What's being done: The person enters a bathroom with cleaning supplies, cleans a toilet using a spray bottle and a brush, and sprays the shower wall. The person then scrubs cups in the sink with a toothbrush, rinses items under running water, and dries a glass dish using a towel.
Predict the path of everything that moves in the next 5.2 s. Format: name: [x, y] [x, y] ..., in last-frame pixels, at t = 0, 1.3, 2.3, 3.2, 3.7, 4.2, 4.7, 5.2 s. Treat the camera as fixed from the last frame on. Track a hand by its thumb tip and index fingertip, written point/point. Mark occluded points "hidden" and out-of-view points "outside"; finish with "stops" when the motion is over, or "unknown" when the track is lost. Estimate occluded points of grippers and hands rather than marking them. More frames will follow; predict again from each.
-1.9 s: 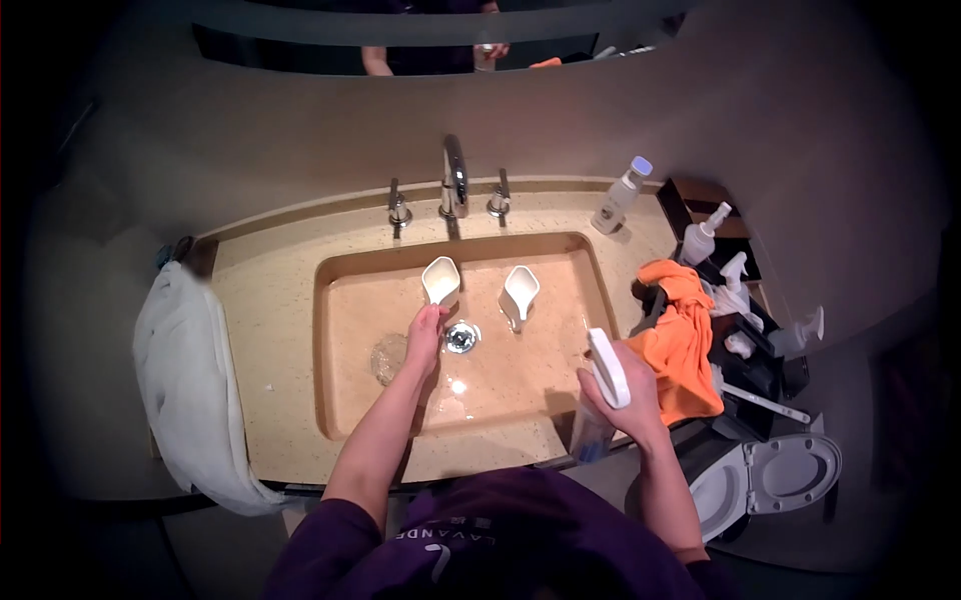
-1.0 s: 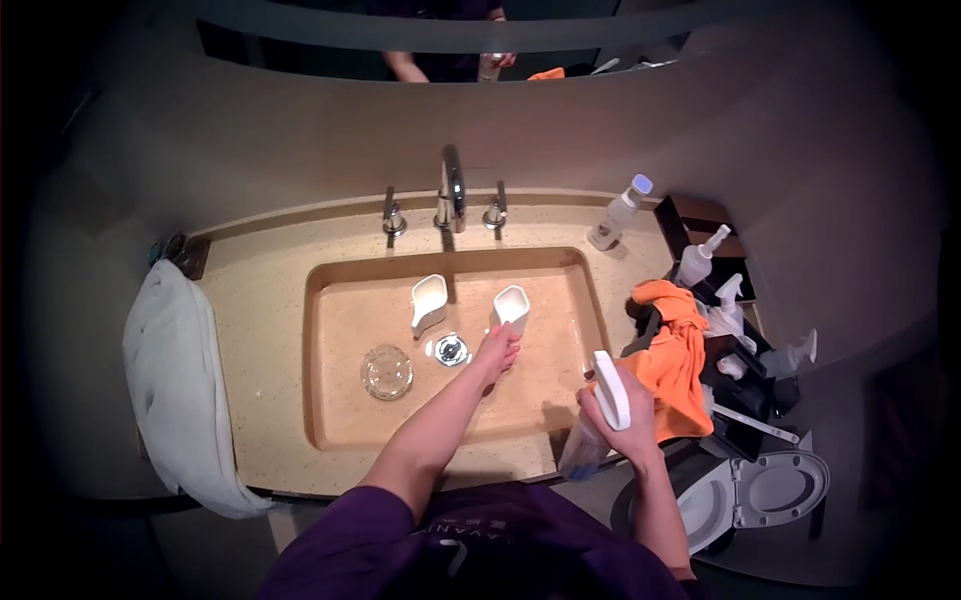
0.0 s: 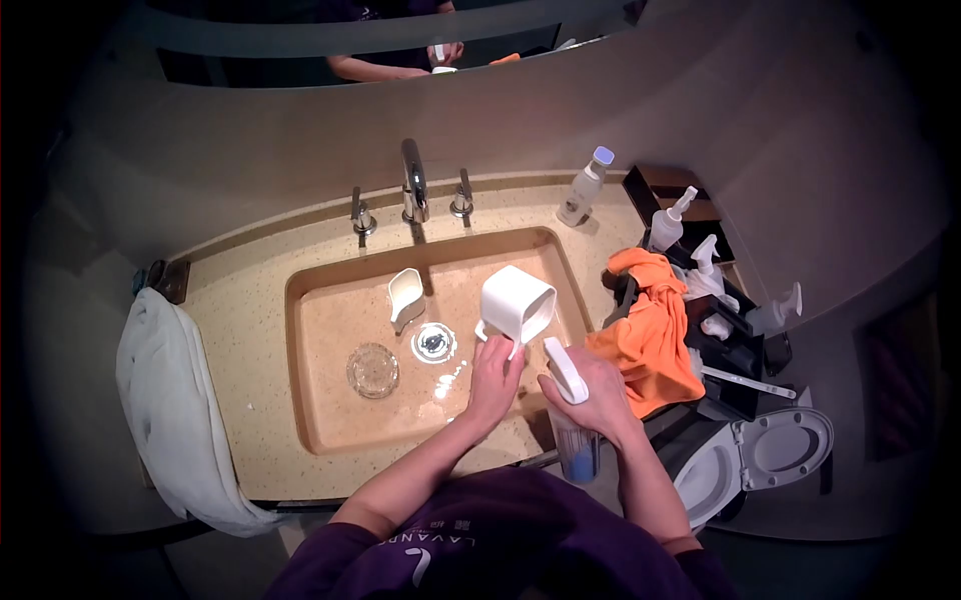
white square cup: [518, 303] [529, 317] [487, 288] [463, 283] stops
clear spray bottle with white trigger: [572, 417] [564, 424] [682, 435] [739, 251] [694, 250] stops
spray bottle with blue label: [704, 271] [704, 271] [704, 271] [704, 271] [704, 271] [702, 256] [784, 283] [519, 372]
left hand: [521, 353]/[517, 352] [519, 358]/[520, 368] [477, 312]/[488, 321] [683, 332]/[693, 295] [672, 330]/[683, 309] [675, 320]/[674, 313] [712, 340]/[711, 296] [526, 431]/[487, 373]
right hand: [545, 383]/[558, 368] [537, 388]/[550, 370] [723, 406]/[731, 376] [734, 241]/[755, 220] [704, 277]/[695, 231] [700, 267]/[715, 229] [819, 268]/[816, 269] [492, 383]/[503, 300]

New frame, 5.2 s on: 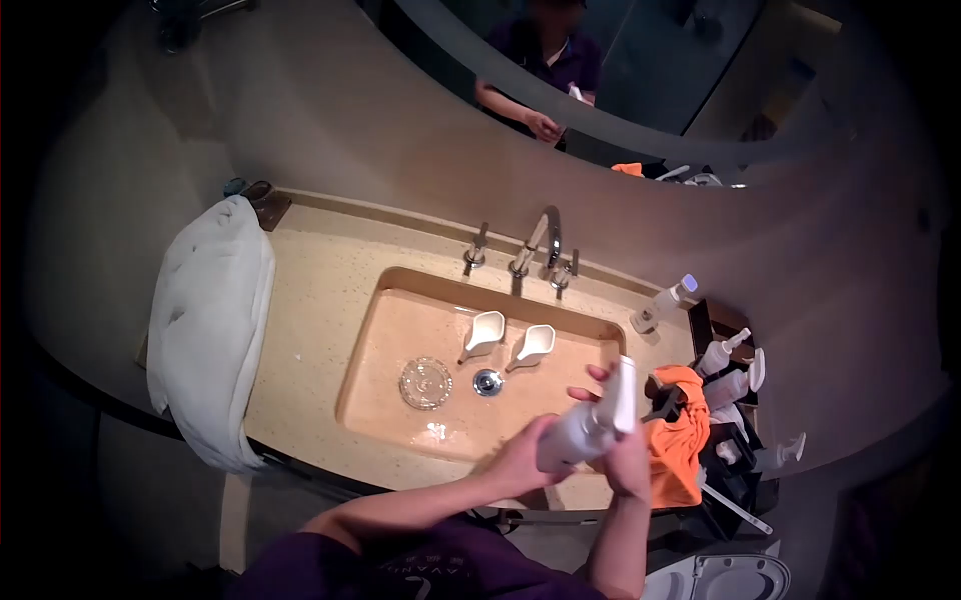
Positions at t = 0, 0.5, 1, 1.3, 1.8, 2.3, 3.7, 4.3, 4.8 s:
spray bottle with blue label: [586, 426] [477, 366] [477, 369] [494, 363] [516, 387] [563, 415] hidden hidden hidden
left hand: [574, 474]/[559, 418] [471, 408]/[440, 356] [435, 390]/[419, 355] [435, 386]/[427, 357] [442, 390]/[438, 368] [469, 425]/[472, 402] unknown
right hand: [588, 419]/[610, 364] [478, 313]/[485, 317] [479, 313]/[490, 321] [506, 307]/[518, 318] [525, 330]/[538, 340] [580, 377]/[590, 371] unknown

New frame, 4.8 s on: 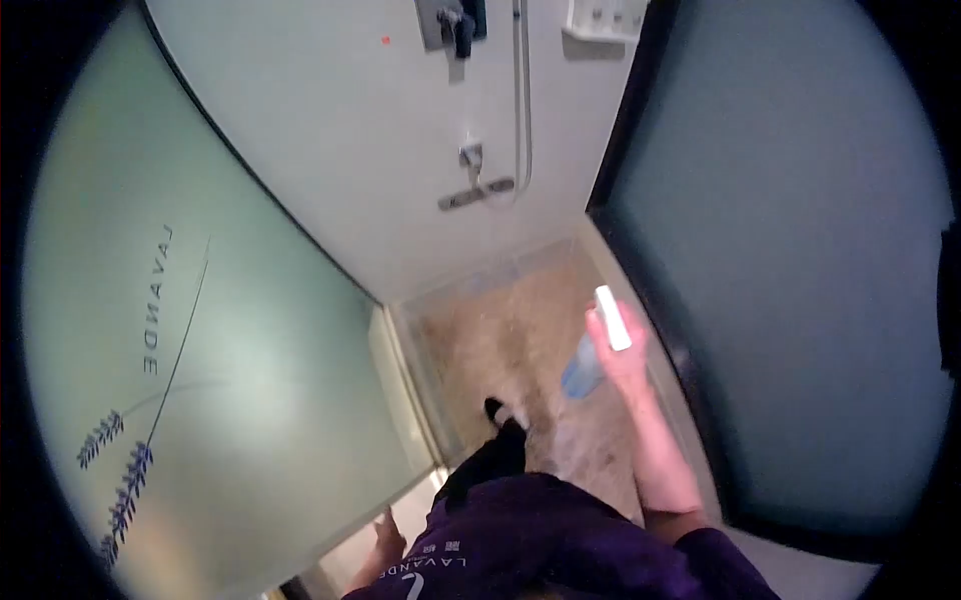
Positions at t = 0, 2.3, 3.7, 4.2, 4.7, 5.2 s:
spray bottle with blue label: [593, 352] outside [482, 391] [532, 320] [530, 375] [554, 519]
white toothbrush: hidden hidden outside outside [668, 8] [540, 571]
left hand: [381, 508]/[380, 518] [488, 296]/[482, 295] [518, 390]/[515, 398] [573, 276]/[559, 288] [576, 305]/[548, 315] [586, 516]/[536, 522]

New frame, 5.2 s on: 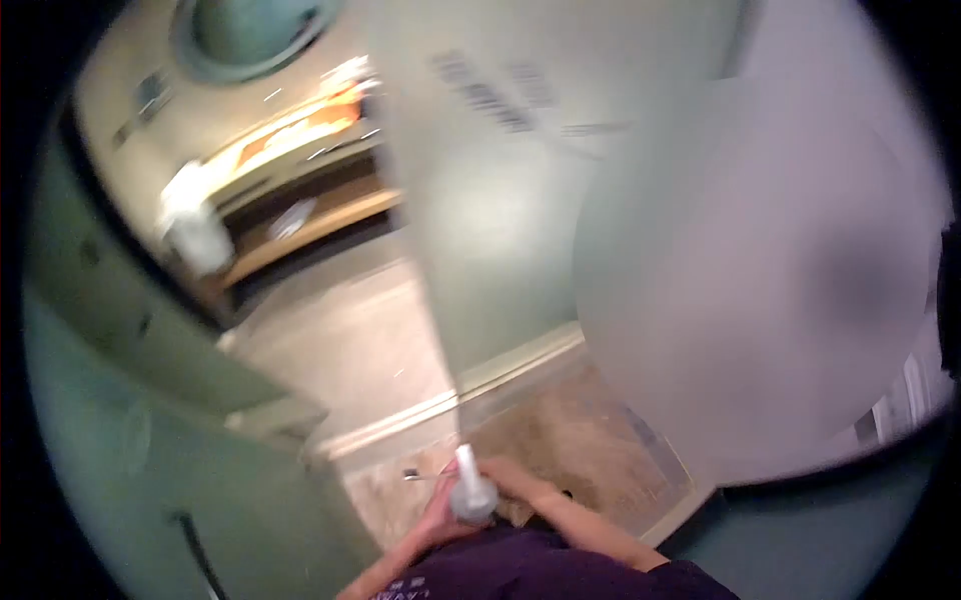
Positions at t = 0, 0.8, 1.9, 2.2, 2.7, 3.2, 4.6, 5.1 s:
spray bottle with blue label: [471, 492] [283, 307] [363, 55] [381, 65] [388, 70] stops
white toothbrush: [428, 475] [253, 316] [258, 183] [264, 150] [301, 107] [300, 108] [279, 130] [277, 126]
left hand: [486, 517]/[471, 474] [301, 324]/[280, 306] [261, 190]/[266, 185] [267, 160]/[270, 156] [299, 108]/[304, 107] [269, 144]/[268, 148] [266, 134]/[265, 134] [265, 126]/[264, 128]
right hand: [472, 474]/[467, 470] [269, 294]/[272, 286] [370, 47]/[375, 45] [381, 60]/[386, 61] [317, 101]/[318, 97] [305, 114]/[306, 116] [286, 131]/[287, 133] [282, 128]/[284, 128]

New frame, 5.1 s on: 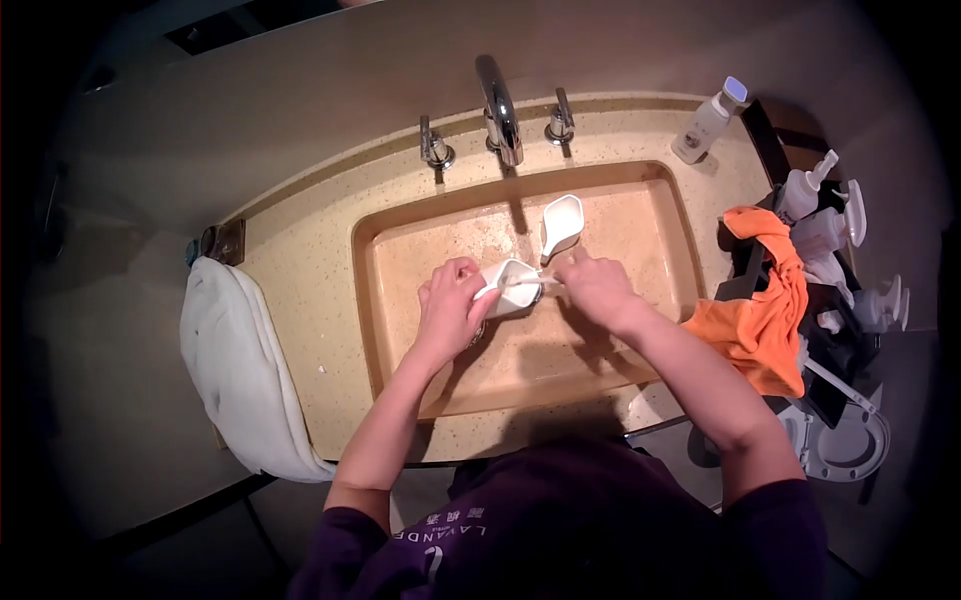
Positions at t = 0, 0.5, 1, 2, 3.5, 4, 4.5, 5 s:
white square cup: [508, 286] [475, 329] [460, 339] [514, 297] [462, 226] stops
white square cup: [562, 223] [562, 223] [562, 223] [562, 223] [565, 226] [528, 236] [526, 253] [539, 301]
white toothbrush: [538, 280] [496, 291] [501, 299] [518, 272] [612, 250] [568, 271] [583, 269] [569, 280]
left hand: [493, 292]/[483, 290] [482, 267]/[481, 290] [495, 287]/[489, 305] [492, 263]/[499, 272] [552, 248]/[557, 262] [525, 280]/[519, 273] [529, 284]/[521, 279] [539, 267]/[534, 272]
right hand: [560, 290]/[561, 283] [555, 296]/[536, 289] [556, 300]/[533, 292] [562, 300]/[556, 281] [638, 274]/[630, 256] [593, 282]/[589, 272] [603, 286]/[600, 284] [589, 292]/[579, 279]

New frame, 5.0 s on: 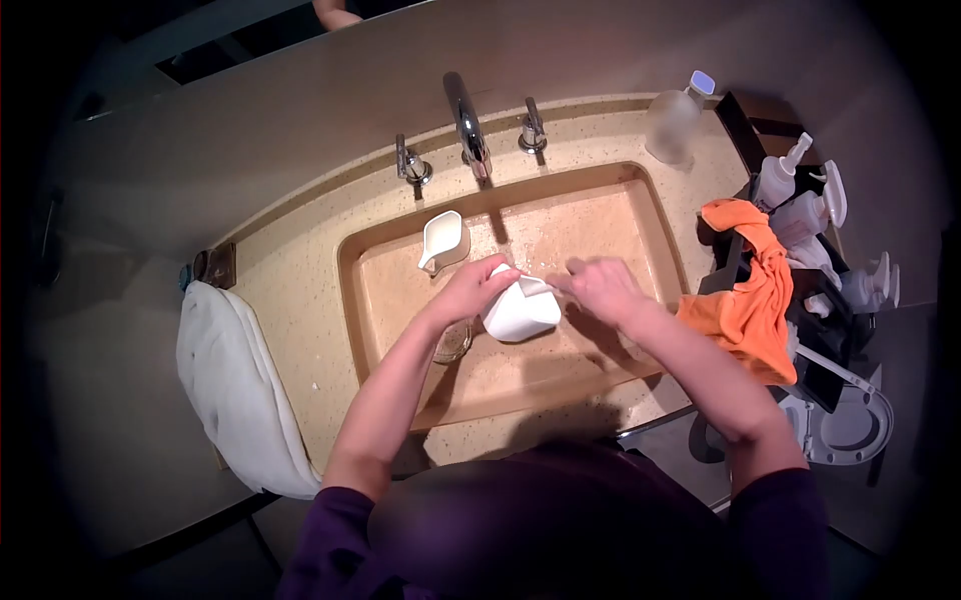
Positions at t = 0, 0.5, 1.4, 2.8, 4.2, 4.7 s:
white square cup: [521, 307] [510, 282] [497, 233] stops
white toothbrush: [547, 285] [539, 308] [588, 297] [673, 401] hidden hidden
left hand: [516, 274]/[512, 279] [505, 270]/[506, 265] [482, 259]/[478, 257] [368, 326]/[366, 318] [552, 497]/[550, 487] [292, 456]/[270, 454]
right hand: [567, 295]/[557, 283] [565, 329]/[557, 326] [602, 319]/[599, 306] [674, 445]/[677, 429] [763, 476]/[757, 470] [824, 305]/[839, 274]

